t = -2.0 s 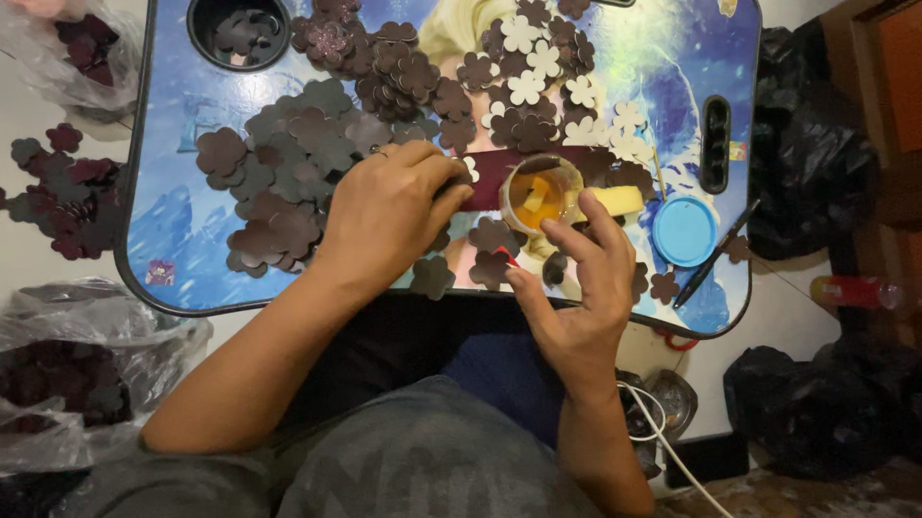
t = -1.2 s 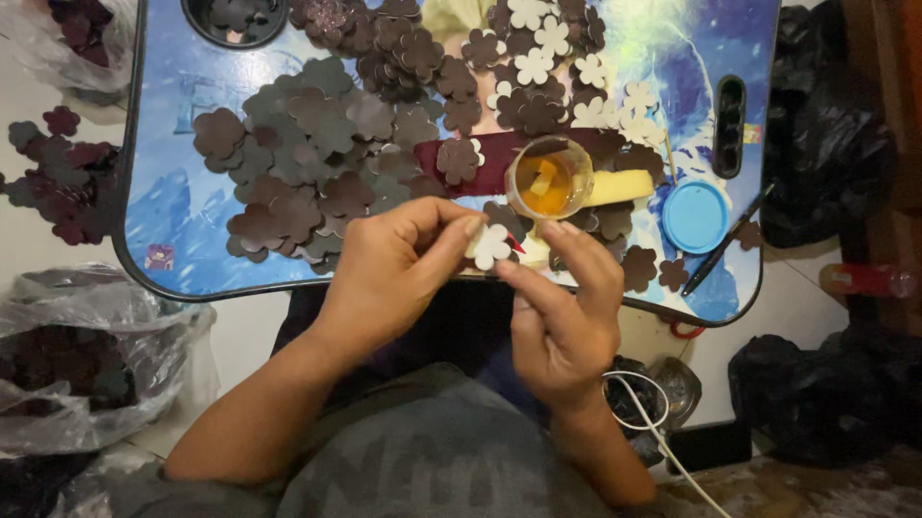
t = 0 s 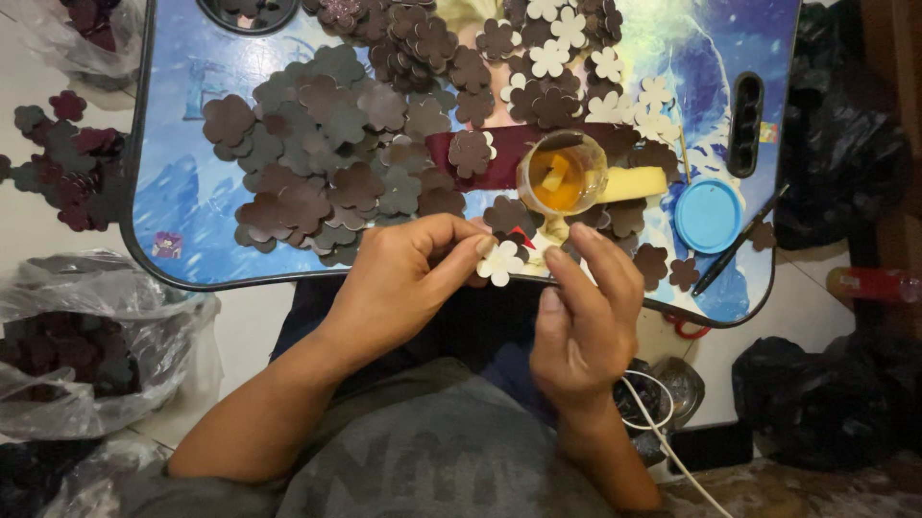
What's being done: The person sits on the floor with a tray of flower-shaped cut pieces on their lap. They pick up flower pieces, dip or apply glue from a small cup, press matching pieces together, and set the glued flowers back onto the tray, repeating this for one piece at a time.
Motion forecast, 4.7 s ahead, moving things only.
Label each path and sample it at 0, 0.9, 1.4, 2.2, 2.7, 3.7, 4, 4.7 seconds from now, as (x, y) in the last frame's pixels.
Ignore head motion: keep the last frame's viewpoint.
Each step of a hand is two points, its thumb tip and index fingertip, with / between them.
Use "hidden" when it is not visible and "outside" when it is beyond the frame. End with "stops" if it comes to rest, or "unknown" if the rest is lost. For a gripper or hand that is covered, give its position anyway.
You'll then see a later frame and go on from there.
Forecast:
small brown flower piece with white back: (500, 262) (532, 274) (523, 282) (548, 280) (558, 277) (548, 275) (535, 283) (534, 292)
large dark flower piece: (444, 256) (444, 256) (480, 272) (490, 272) (505, 249) stops
large brown flower piece: (441, 203) (441, 203) (441, 203) (441, 203) (444, 207) (449, 217) (496, 273) (505, 288)
left hand: (484, 244)/(485, 239) (423, 240)/(415, 221) (455, 281)/(453, 261) (466, 263)/(485, 221) (484, 240)/(482, 181) (433, 214)/(430, 198) (478, 258)/(483, 204) (481, 272)/(483, 212)
right hand: (553, 282)/(556, 249) (553, 287)/(613, 231) (550, 293)/(610, 229) (573, 287)/(633, 221) (582, 284)/(648, 221) (571, 283)/(635, 217) (559, 289)/(613, 215) (561, 291)/(609, 208)

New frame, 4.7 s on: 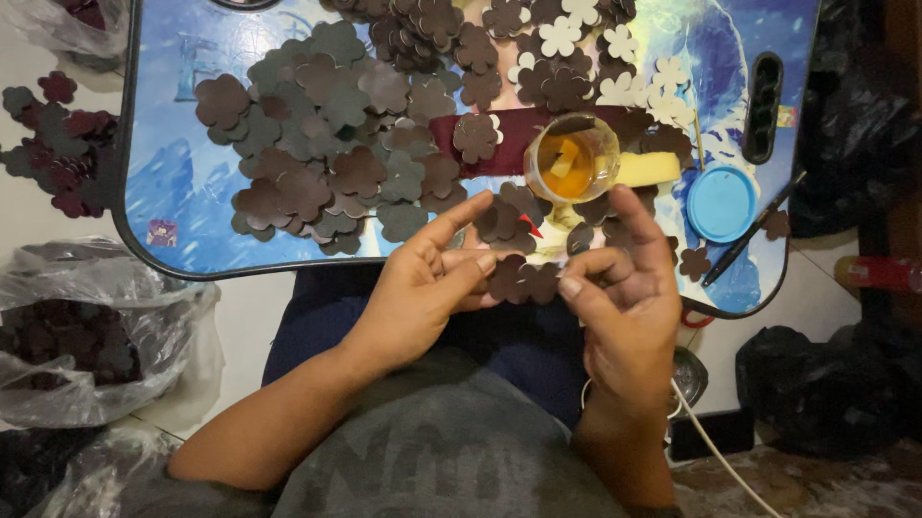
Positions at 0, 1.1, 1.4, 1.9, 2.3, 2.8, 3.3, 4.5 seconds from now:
small brown flower piece with white back: (540, 282) (510, 289) (514, 282) (507, 277) (512, 277) stops
left hand: (486, 261)/(488, 199) (474, 249)/(479, 202) (497, 282)/(476, 197) (489, 274)/(462, 186) (491, 275)/(468, 186) (494, 273)/(469, 185) (500, 284)/(461, 184) (505, 291)/(461, 173)
right hand: (568, 281)/(619, 195) (538, 289)/(590, 197) (535, 287)/(589, 196) (552, 277)/(607, 201) (535, 282)/(587, 202) (536, 276)/(586, 199) (541, 274)/(602, 198) (533, 279)/(592, 198)

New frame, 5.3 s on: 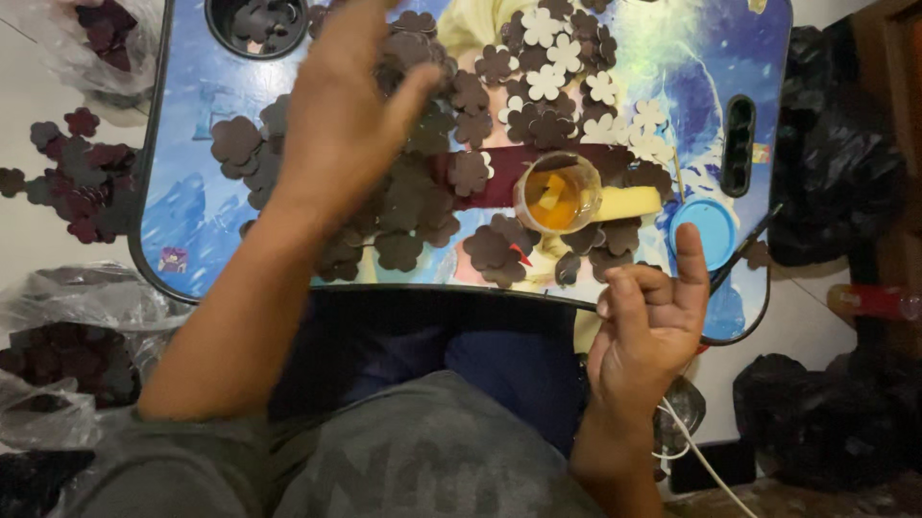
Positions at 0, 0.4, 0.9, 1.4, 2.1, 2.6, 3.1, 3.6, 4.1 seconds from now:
small brown flower piece with white back: (467, 171) (476, 169) (469, 169) (506, 280) (502, 287) (490, 286) (488, 308) (526, 294) (553, 281)
left hand: (434, 72)/(402, 1) (476, 199)/(473, 172) (461, 159)/(464, 82) (485, 278)/(460, 176) (482, 278)/(442, 179) (473, 270)/(433, 178) (476, 287)/(465, 210) (428, 240)/(420, 229) (447, 244)/(448, 227)
right hand: (619, 276)/(685, 229) (599, 281)/(656, 233) (595, 308)/(599, 251) (531, 306)/(520, 285) (527, 309)/(511, 283) (572, 300)/(567, 276) (507, 311)/(560, 268) (540, 306)/(605, 259) (565, 295)/(641, 251)

